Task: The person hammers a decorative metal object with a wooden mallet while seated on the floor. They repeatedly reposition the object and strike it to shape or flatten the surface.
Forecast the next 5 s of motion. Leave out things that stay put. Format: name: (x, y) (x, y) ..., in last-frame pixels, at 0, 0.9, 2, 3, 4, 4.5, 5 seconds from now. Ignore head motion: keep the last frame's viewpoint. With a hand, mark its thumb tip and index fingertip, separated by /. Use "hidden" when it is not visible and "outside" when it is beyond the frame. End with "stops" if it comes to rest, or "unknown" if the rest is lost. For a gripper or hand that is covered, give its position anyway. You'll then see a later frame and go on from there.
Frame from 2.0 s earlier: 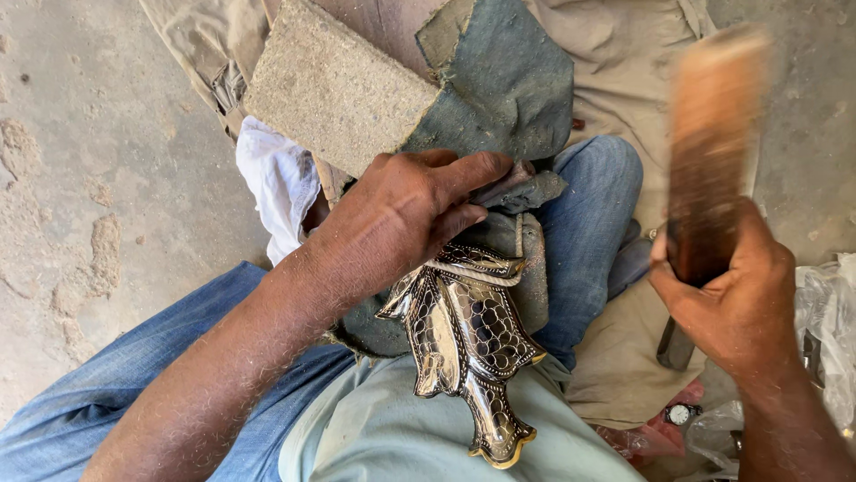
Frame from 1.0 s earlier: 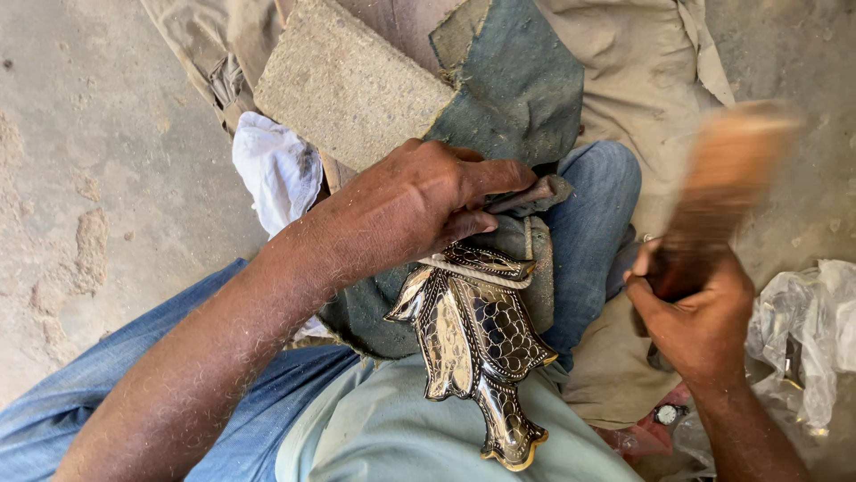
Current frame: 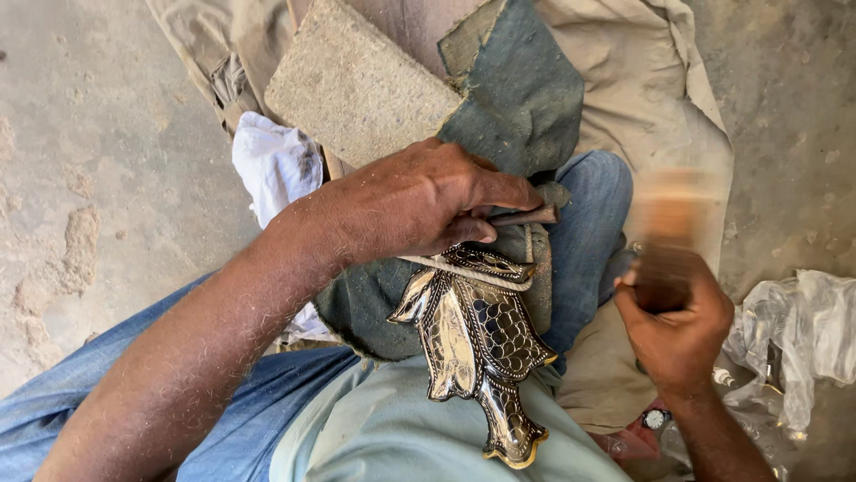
wooden stick mallet: (667, 249) (694, 236) (630, 298) (682, 270) (687, 264) (727, 294) (633, 286)
small steel chisel: (518, 218) (520, 179) (363, 212) (427, 198) (401, 147) (399, 271) (392, 188)
engraved black and brass vase: (475, 337) (475, 337) (469, 336) (511, 290) (549, 255) (533, 263) (485, 262)
white rope loop: (479, 276) (479, 276) (479, 276) (479, 276) (479, 276) (479, 276) (456, 189)
left hand: (498, 243)/(545, 203) (504, 203)/(537, 152) (404, 225)/(385, 200) (456, 204)/(435, 180) (436, 178)/(419, 158) (411, 281)/(414, 253) (392, 200)/(392, 155)
right hand: (625, 282)/(648, 272) (598, 286)/(618, 264) (542, 346)/(558, 319) (583, 306)/(614, 279) (634, 289)/(643, 261) (621, 334)/(650, 289) (555, 336)/(586, 286)

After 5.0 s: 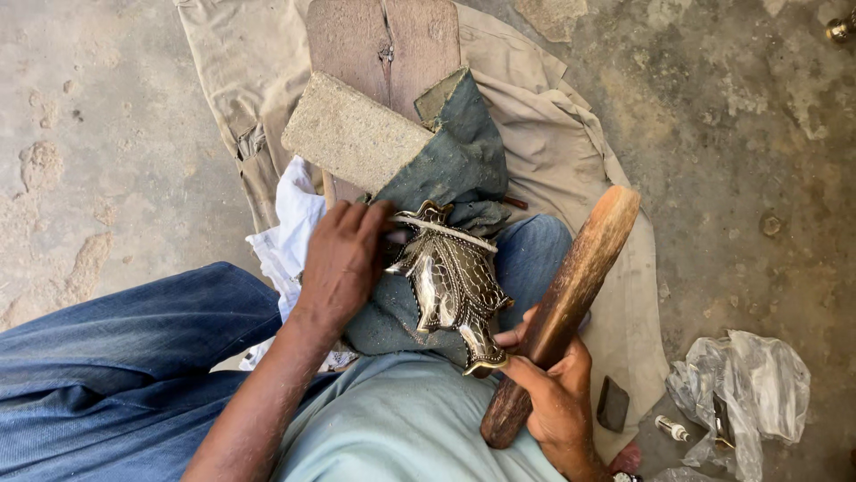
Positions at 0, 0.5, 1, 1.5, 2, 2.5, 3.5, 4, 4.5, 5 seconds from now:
wooden stick mallet: (564, 311) (557, 322) (545, 346) (501, 364) (577, 340) (557, 229) (539, 177) (512, 189) (518, 158) (518, 169)
small steel chisel: (388, 230) (381, 207) (375, 184) (368, 162) (350, 260) (372, 233) (400, 204) (405, 200) stops
engraved black and brass vase: (455, 284) (458, 282) (456, 295) (441, 294) (409, 296) (398, 294) stops
rectangular stone slab: (360, 134) (360, 134) (382, 116) (388, 113) (355, 121) stops
white rope loop: (435, 228) (416, 271) stops
left hand: (387, 240)/(390, 206) (362, 277)/(368, 228) (382, 144)/(446, 116) (356, 182)/(383, 169) (391, 279)/(369, 234) (356, 248)/(362, 220) (411, 218)/(404, 188) stops
right hand: (511, 356)/(532, 315) (513, 364)/(528, 316) (501, 389)/(519, 329) (469, 396)/(473, 358) (534, 380)/(554, 324) (532, 291)/(546, 251) (573, 206)/(565, 163) (562, 199)/(551, 154) (559, 196)/(547, 158) (565, 195)/(556, 157)

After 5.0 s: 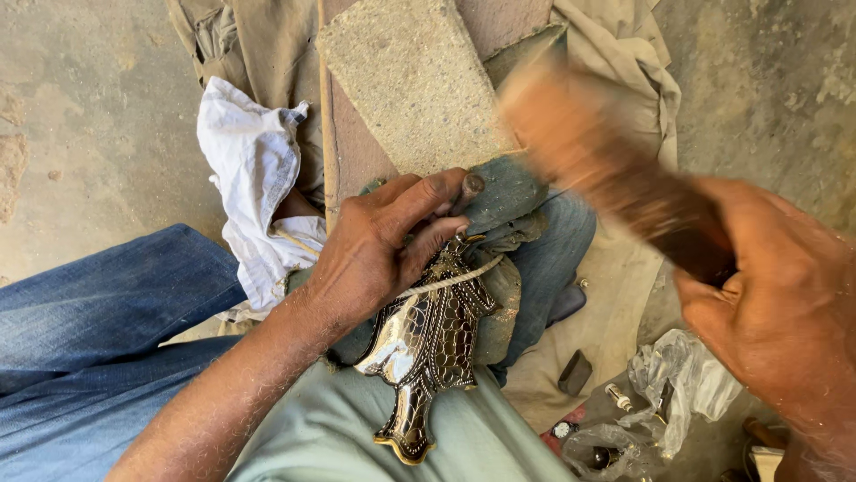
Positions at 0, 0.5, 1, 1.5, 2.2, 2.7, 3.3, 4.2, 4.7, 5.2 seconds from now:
wooden stick mallet: (626, 181) (605, 191) (620, 182) (592, 200) (607, 187) (617, 188) (600, 220) (578, 285) (753, 236) (627, 228)
small steel chisel: (463, 197) (459, 196) (458, 202) (454, 207) (458, 202) (458, 203) (455, 221) (422, 304) (441, 205) (447, 216)
engraved black and brass vase: (427, 339) (427, 339) (427, 339) (427, 339) (427, 339) (427, 339) (427, 339) (452, 348) (442, 340) (442, 340)
left hand: (461, 229)/(458, 179) (460, 234)/(457, 184) (459, 234)/(457, 187) (460, 236)/(456, 185) (459, 237)/(460, 186) (456, 237)/(455, 186) (448, 248)/(445, 216) (440, 316)/(430, 282) (452, 243)/(451, 193) (446, 249)/(450, 202)
right hand: (680, 251)/(694, 190) (679, 239)/(669, 184) (673, 238)/(682, 193) (684, 263)/(669, 188) (685, 251)/(692, 188) (674, 253)/(687, 191) (691, 284)/(687, 226) (519, 337)/(533, 306) (620, 310)/(663, 261) (684, 271)/(695, 214)

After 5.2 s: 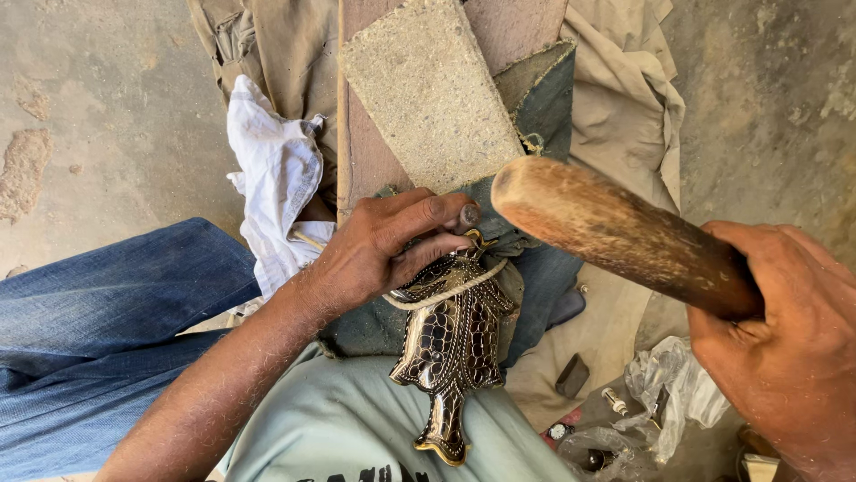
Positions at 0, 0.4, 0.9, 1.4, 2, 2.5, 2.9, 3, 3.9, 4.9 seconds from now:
wooden stick mallet: (635, 241) (600, 247) (629, 228) (610, 237) (717, 187) (607, 240) (628, 219) (611, 238) (604, 242) (627, 216)
right hand: (688, 285)/(702, 231) (688, 292)/(693, 235) (678, 288)/(685, 228) (685, 283)/(688, 227) (690, 277)/(705, 227) (677, 276)/(689, 218) (699, 274)/(696, 217) (697, 282)/(701, 219) (695, 279)/(707, 216) (695, 270)/(706, 213)

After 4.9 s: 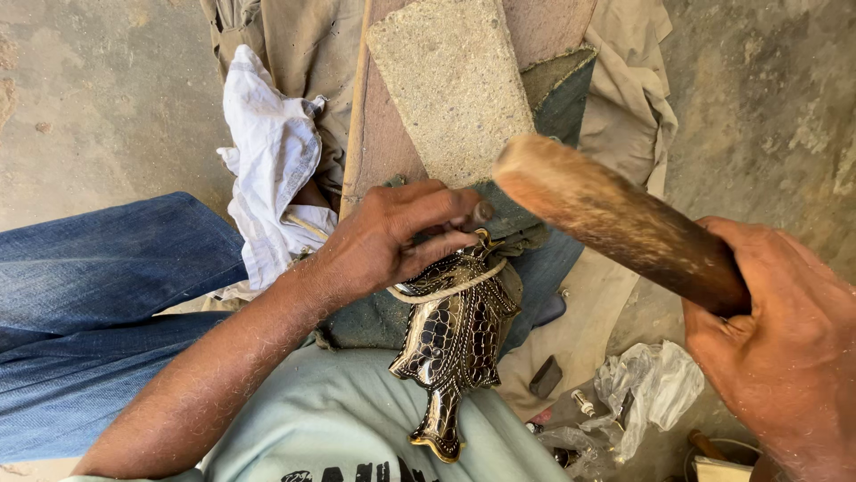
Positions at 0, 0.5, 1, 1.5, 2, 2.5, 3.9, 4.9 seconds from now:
wooden stick mallet: (635, 230) (640, 220) (768, 176) (778, 271) (687, 266) (627, 273) (659, 247) (775, 196)
small steel chisel: (475, 218) (475, 217) (479, 215) (485, 218) (491, 223) (492, 231) (493, 222) (494, 223)
left hand: (472, 246)/(475, 209) (471, 247)/(480, 202) (474, 246)/(481, 203) (478, 247)/(493, 200) (482, 252)/(499, 205) (481, 255)/(499, 212) (480, 254)/(498, 206) (479, 255)/(498, 205)
right hand: (696, 287)/(713, 234) (706, 282)/(708, 231) (695, 268)/(711, 216) (671, 294)/(722, 251) (676, 323)/(710, 240) (658, 313)/(693, 241) (673, 300)/(687, 231) (671, 278)/(694, 252)

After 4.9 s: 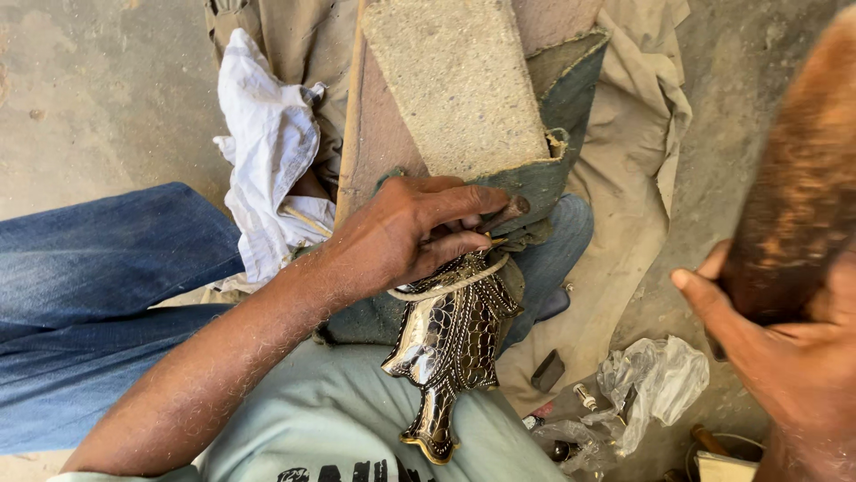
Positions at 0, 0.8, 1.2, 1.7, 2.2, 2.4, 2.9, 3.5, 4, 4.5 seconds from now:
wooden stick mallet: (796, 194) (662, 250) (696, 227) (651, 262) (637, 250) (645, 254) (655, 234) (804, 287) (719, 218) (689, 216)
small steel chisel: (502, 216) (497, 220) (497, 218) (493, 225) (494, 230) (492, 232) (493, 212) (496, 213) (501, 221) (473, 203)
left hand: (484, 249)/(506, 198) (483, 252)/(501, 201) (481, 250)/(502, 197) (481, 254)/(503, 206) (480, 259)/(500, 217) (476, 258)/(498, 218) (485, 246)/(501, 196) (482, 247)/(498, 196) (485, 251)/(505, 206) (472, 240)/(477, 201)
right hand: (682, 277)/(706, 250) (698, 310)/(715, 227) (698, 300)/(709, 226) (691, 304)/(701, 235) (664, 303)/(681, 219) (674, 309)/(688, 227) (699, 293)/(726, 220) (720, 276)/(734, 265) (682, 303)/(707, 211) (693, 294)/(717, 214)

